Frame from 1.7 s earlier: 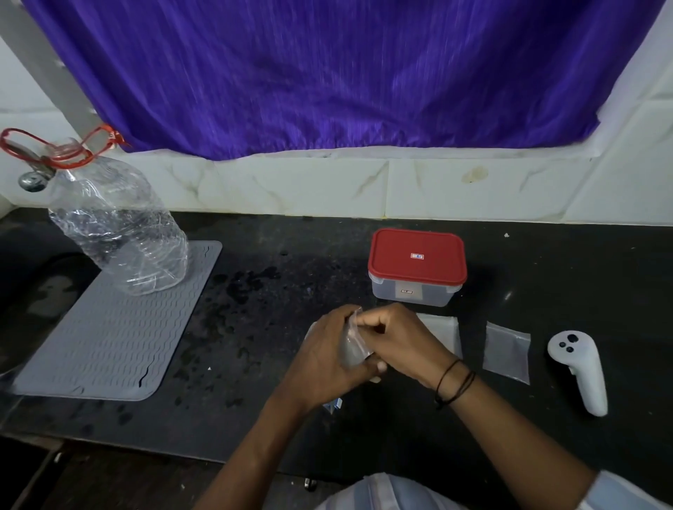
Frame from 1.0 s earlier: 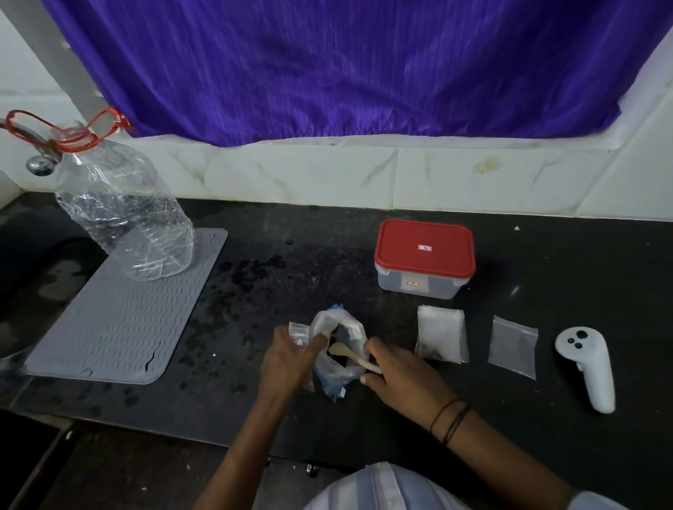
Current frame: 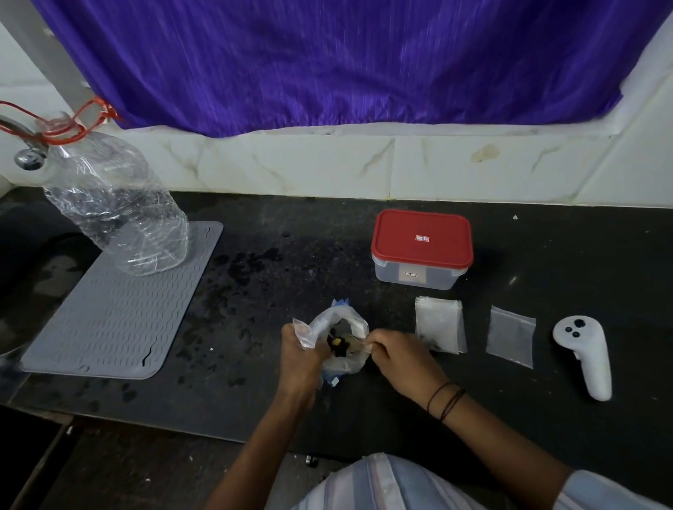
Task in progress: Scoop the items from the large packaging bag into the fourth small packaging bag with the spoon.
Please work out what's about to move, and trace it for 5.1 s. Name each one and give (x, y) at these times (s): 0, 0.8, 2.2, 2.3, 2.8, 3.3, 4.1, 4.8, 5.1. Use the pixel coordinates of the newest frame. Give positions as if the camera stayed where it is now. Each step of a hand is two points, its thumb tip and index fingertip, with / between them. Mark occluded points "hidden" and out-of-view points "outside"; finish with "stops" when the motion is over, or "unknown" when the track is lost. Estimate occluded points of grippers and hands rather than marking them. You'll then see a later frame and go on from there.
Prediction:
small wooden spoon: (360, 345) (368, 328) (335, 311) (344, 304) (332, 319) (333, 317) (341, 327) (336, 324) (324, 319)
small clear zip bag: (304, 335) (305, 327) (308, 325) (293, 324) (279, 333) (280, 320) (281, 321) (313, 328) (304, 324)
large plastic bag with blue trim: (340, 341) (319, 327) (319, 327) (319, 327) (314, 331) (315, 328) (317, 329) (322, 325) (322, 325)
left hand: (327, 348)/(316, 340) (331, 328)/(304, 323) (327, 324)/(302, 316) (314, 321)/(287, 315) (306, 328)/(281, 329) (305, 328)/(306, 323) (309, 321)/(289, 314) (330, 324)/(307, 317) (318, 321)/(297, 315)
right hand: (370, 341)/(363, 347) (396, 329)/(381, 327) (364, 323)/(352, 310) (375, 309)/(364, 296) (342, 333)/(341, 329) (345, 322)/(342, 324) (362, 327)/(350, 327) (363, 318)/(348, 318) (348, 331)/(337, 319)

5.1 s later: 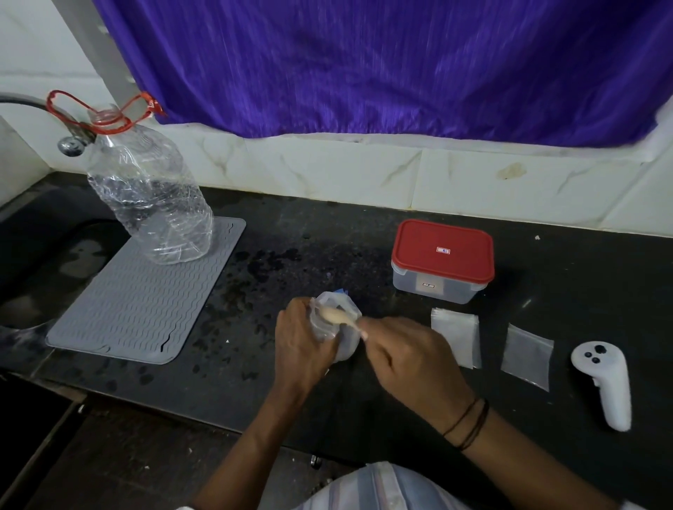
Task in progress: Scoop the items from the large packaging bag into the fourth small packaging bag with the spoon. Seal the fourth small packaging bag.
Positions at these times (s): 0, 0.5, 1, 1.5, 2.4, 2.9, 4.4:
small wooden spoon: (346, 320) (349, 326) (354, 337) (355, 343) (373, 319) (349, 333) (346, 340)
small clear zip bag: (323, 324) (304, 313) (304, 329) (300, 328) (318, 327) (335, 331) (414, 332)
left hand: (337, 322)/(317, 314) (331, 318)/(302, 315) (323, 340)/(308, 331) (316, 341)/(302, 326) (338, 320)/(359, 316) (358, 335)/(335, 323) (410, 320)/(413, 330)
right hand: (369, 333)/(358, 321) (363, 328)/(362, 335) (366, 330)/(364, 338) (374, 335)/(363, 341) (409, 319)/(394, 318) (366, 339)/(351, 332) (436, 314)/(429, 302)

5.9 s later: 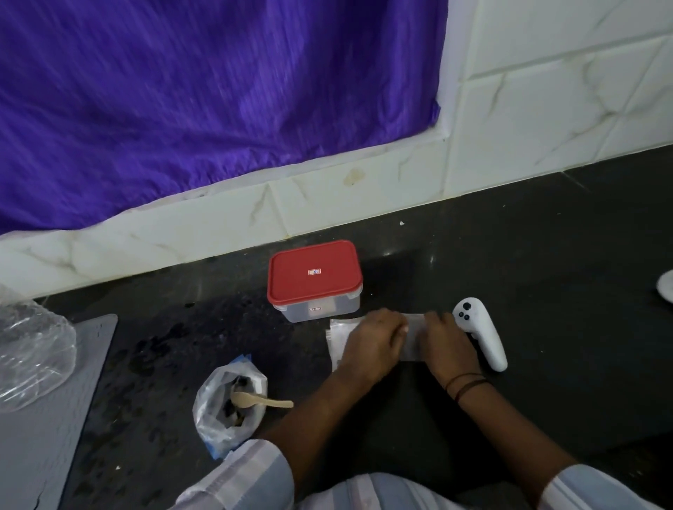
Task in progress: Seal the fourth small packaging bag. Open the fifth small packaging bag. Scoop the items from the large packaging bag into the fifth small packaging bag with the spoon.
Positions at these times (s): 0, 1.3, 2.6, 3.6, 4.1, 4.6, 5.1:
small clear zip bag: (413, 336) (318, 361) (225, 404) (163, 422) (178, 420) (172, 416) (172, 417)
left hand: (400, 328)/(403, 328) (316, 364)/(324, 359) (230, 409)/(216, 436) (205, 405)/(187, 412) (216, 418)/(186, 422) (211, 418)/(207, 413) (210, 420)/(206, 404)
right hand: (429, 331)/(428, 321) (323, 344)/(321, 352) (243, 409)/(248, 400) (258, 402)/(264, 386) (256, 407)/(257, 402) (265, 391)/(252, 395) (272, 396)/(260, 400)

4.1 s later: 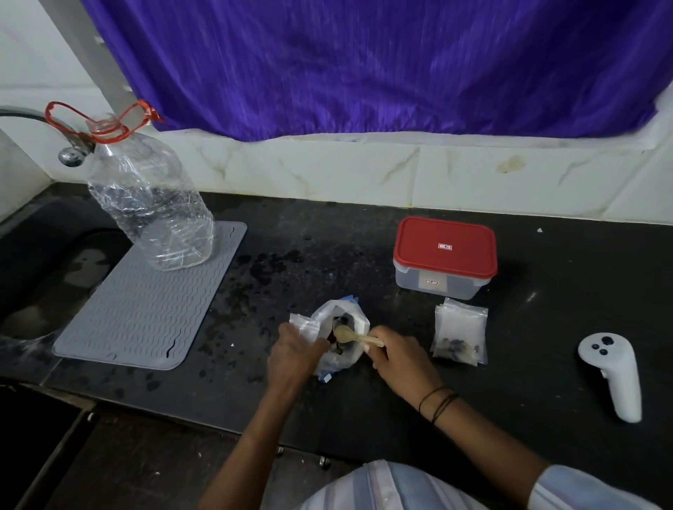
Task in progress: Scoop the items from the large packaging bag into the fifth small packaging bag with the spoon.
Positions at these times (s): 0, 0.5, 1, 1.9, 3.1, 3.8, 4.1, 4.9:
small wooden spoon: (359, 338) (359, 337) (358, 342) (366, 310) (353, 336) (353, 343) (355, 348) (349, 348)
left hand: (327, 341)/(298, 334) (322, 339)/(316, 333) (324, 341)/(319, 326) (315, 318)/(309, 318) (324, 321)/(299, 323) (317, 333)/(305, 327) (311, 334)/(304, 331) (316, 334)/(288, 333)
right hand: (366, 346)/(366, 343) (376, 336)/(363, 335) (379, 343)/(367, 342) (400, 316)/(385, 310) (362, 328)/(363, 335) (368, 331)/(363, 341) (374, 341)/(364, 347) (377, 343)/(364, 346)

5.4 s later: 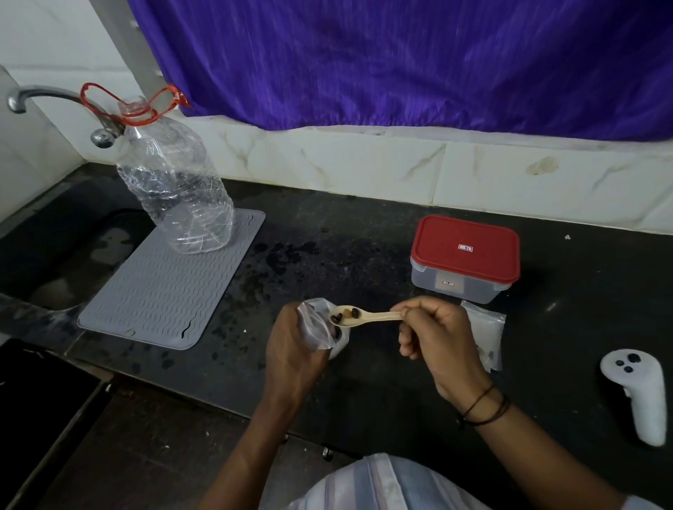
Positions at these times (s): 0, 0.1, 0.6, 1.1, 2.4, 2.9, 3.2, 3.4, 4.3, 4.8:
small wooden spoon: (367, 317) (363, 316) (334, 332) (332, 323) (340, 344) (349, 346) (349, 350) (349, 350) (353, 351) (361, 346)
small clear zip bag: (317, 325) (320, 326) (324, 337) (308, 337) (279, 342) (286, 337) (286, 337) (289, 331) (288, 328) (280, 323)
left hand: (342, 325)/(354, 317) (346, 325)/(357, 310) (342, 338)/(323, 328) (331, 336)/(307, 327) (297, 347)/(285, 339) (309, 342)/(298, 334) (302, 336)/(291, 333) (310, 330)/(290, 329) (304, 321)/(283, 324) (311, 319)/(283, 315)
right hand: (407, 313)/(391, 315) (402, 311)/(385, 315) (349, 339)/(337, 335) (360, 328)/(346, 320) (348, 337)/(346, 344) (363, 342)/(353, 345) (361, 345)/(351, 345) (363, 347)/(351, 345) (376, 348)/(363, 351) (390, 341)/(377, 344)

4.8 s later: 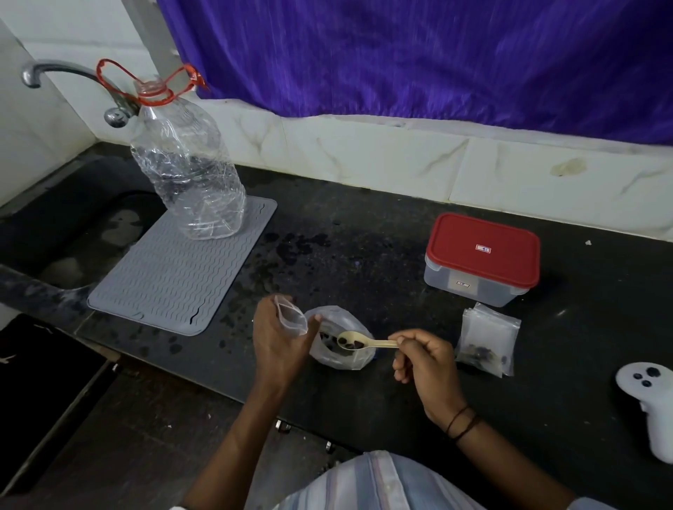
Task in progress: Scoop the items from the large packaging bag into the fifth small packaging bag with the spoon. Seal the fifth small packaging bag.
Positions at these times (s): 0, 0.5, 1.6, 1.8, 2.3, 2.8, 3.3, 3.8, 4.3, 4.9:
small wooden spoon: (370, 343) (363, 319) (360, 348) (355, 343) (349, 346) (343, 349) stops
small clear zip bag: (291, 317) (329, 324) (290, 313) (294, 314) (338, 324) (411, 338) (480, 341) (500, 345) (497, 344) (507, 348)
left hand: (323, 314)/(294, 308) (341, 331)/(330, 316) (322, 305)/(293, 304) (326, 306)/(296, 305) (369, 328)/(326, 308) (427, 351)/(407, 318) (476, 313)/(482, 319) (493, 312)/(484, 329) (483, 314)/(473, 319) (419, 303)/(420, 306)
right hand: (402, 340)/(389, 342) (397, 316)/(382, 319) (381, 349)/(377, 351) (370, 356)/(362, 352) (356, 353)/(363, 316) (436, 322)/(424, 320) (500, 318)/(490, 324) (521, 330)/(522, 332) (514, 330)/(518, 331) (434, 312)/(434, 314)

